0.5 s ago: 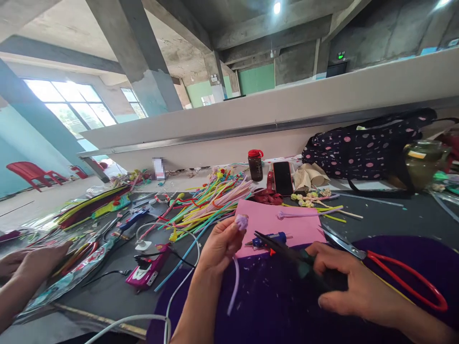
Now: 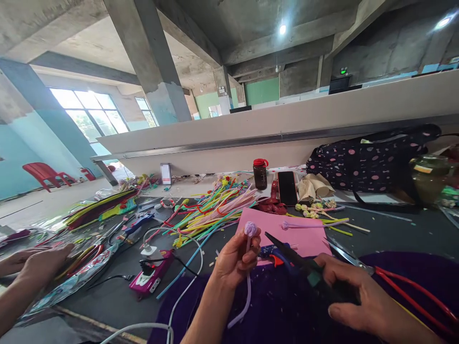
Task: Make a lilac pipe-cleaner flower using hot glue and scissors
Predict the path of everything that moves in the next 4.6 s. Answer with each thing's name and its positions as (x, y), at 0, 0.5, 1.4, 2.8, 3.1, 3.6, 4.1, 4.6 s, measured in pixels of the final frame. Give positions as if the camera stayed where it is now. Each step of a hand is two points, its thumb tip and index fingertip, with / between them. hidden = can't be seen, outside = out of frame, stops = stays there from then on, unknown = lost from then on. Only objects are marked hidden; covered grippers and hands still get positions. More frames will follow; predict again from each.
left hand: (245, 232)/(256, 236) (255, 240)/(260, 225) (253, 235)/(258, 224) (254, 233)/(256, 227) stops
right hand: (330, 310)/(337, 300) (329, 305)/(338, 298) (335, 314)/(331, 298) (334, 324)/(331, 306) (333, 323)/(331, 305) (334, 323)/(336, 307) (332, 318)/(331, 303) (332, 319)/(330, 304)

